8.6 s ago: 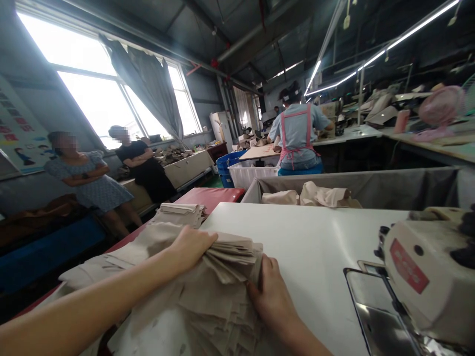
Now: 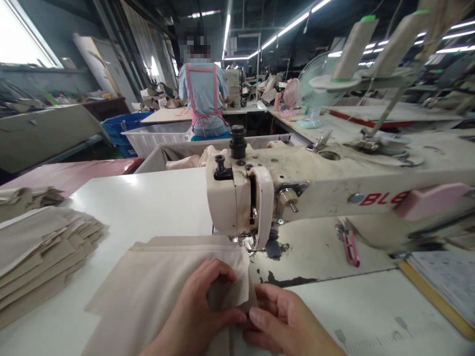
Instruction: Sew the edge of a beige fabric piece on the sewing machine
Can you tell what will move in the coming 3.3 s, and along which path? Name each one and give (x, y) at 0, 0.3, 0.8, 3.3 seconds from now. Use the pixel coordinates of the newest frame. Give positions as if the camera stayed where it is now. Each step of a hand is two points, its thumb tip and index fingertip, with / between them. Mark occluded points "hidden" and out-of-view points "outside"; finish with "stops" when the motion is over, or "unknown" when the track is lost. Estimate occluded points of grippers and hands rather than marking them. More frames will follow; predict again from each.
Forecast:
beige fabric piece: (172, 302) (171, 304) (174, 300) (190, 312)
left hand: (241, 319)/(230, 291) (240, 303)/(248, 305) (245, 320)/(253, 310) (237, 319)/(228, 284)
right hand: (249, 313)/(237, 297) (242, 306)/(236, 316) (241, 313)/(245, 337) (240, 345)/(228, 304)

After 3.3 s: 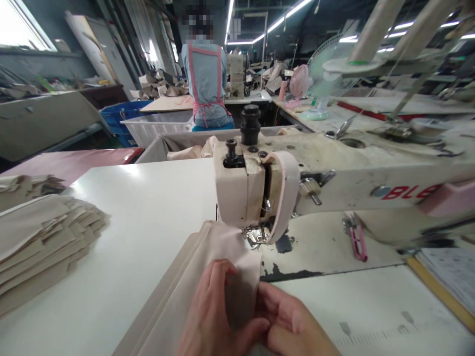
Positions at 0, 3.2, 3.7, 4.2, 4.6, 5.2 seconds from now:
beige fabric piece: (194, 302) (219, 290) (212, 270) (206, 251) (206, 227) (201, 220)
left hand: (241, 309)/(232, 275) (236, 236)/(237, 246) unknown

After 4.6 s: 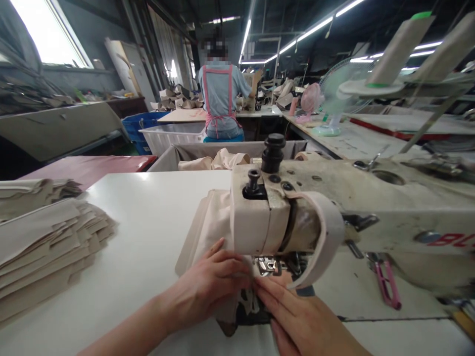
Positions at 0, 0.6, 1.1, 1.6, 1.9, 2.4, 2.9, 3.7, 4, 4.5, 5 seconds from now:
beige fabric piece: (214, 247) (209, 238) (191, 306) (188, 303) (187, 304) (186, 301) (186, 304) (185, 302) (185, 301) (184, 300) (186, 306)
left hand: (236, 290)/(260, 290) (230, 262)/(233, 261) (229, 344)/(253, 329) (264, 321)/(250, 298) (251, 307)/(248, 298) (250, 309)/(252, 299) (260, 323)/(250, 332) (257, 329)/(274, 290) (257, 332)/(272, 290) (253, 337)/(271, 288) (261, 279)/(264, 288)
right hand: (281, 314)/(254, 293) (294, 339)/(280, 289) outside/(256, 326) (271, 308)/(264, 270) (273, 317)/(266, 286) (276, 307)/(264, 285) (268, 323)/(265, 306) (270, 304)/(260, 302) (270, 292)/(262, 300) (268, 290)/(259, 301) (265, 293)/(264, 304)

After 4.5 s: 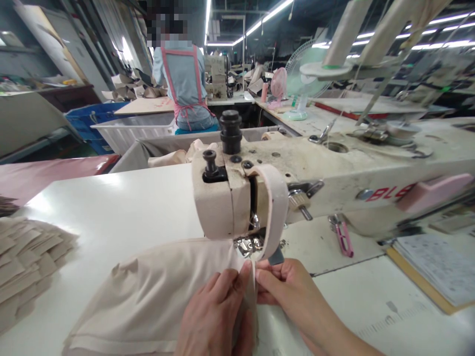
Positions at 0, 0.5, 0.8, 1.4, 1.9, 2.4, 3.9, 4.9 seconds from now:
beige fabric piece: (165, 299) (168, 304) (168, 303) (170, 302) (172, 297) (172, 288) (168, 271) (167, 275)
left hand: (239, 312)/(252, 265) (242, 260)/(245, 268) (243, 261)/(242, 267) (232, 256)/(228, 265) (229, 247)/(233, 254) (222, 248)/(224, 250) (231, 264)/(238, 268) (232, 264)/(236, 275)
right hand: (249, 269)/(242, 280) (246, 272)/(246, 281) (247, 271)/(245, 280) (250, 287)/(237, 267) (263, 289)/(235, 258) (264, 289)/(236, 267) (268, 294)/(236, 266) (270, 296)/(241, 272)

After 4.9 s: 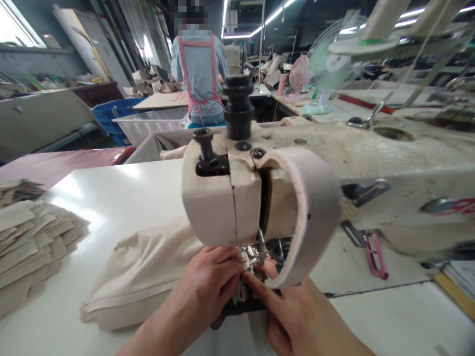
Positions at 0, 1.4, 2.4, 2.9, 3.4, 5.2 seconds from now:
beige fabric piece: (165, 275) (164, 271) (164, 266) (166, 265) (165, 264) (167, 255)
left hand: (236, 270)/(240, 284) (236, 266)/(243, 277) (234, 261)/(241, 269) stops
right hand: (278, 314)/(245, 281) (276, 287)/(243, 270) (278, 282)/(244, 262) (279, 283)/(243, 263) (280, 282)/(243, 261) (283, 286)/(252, 268)

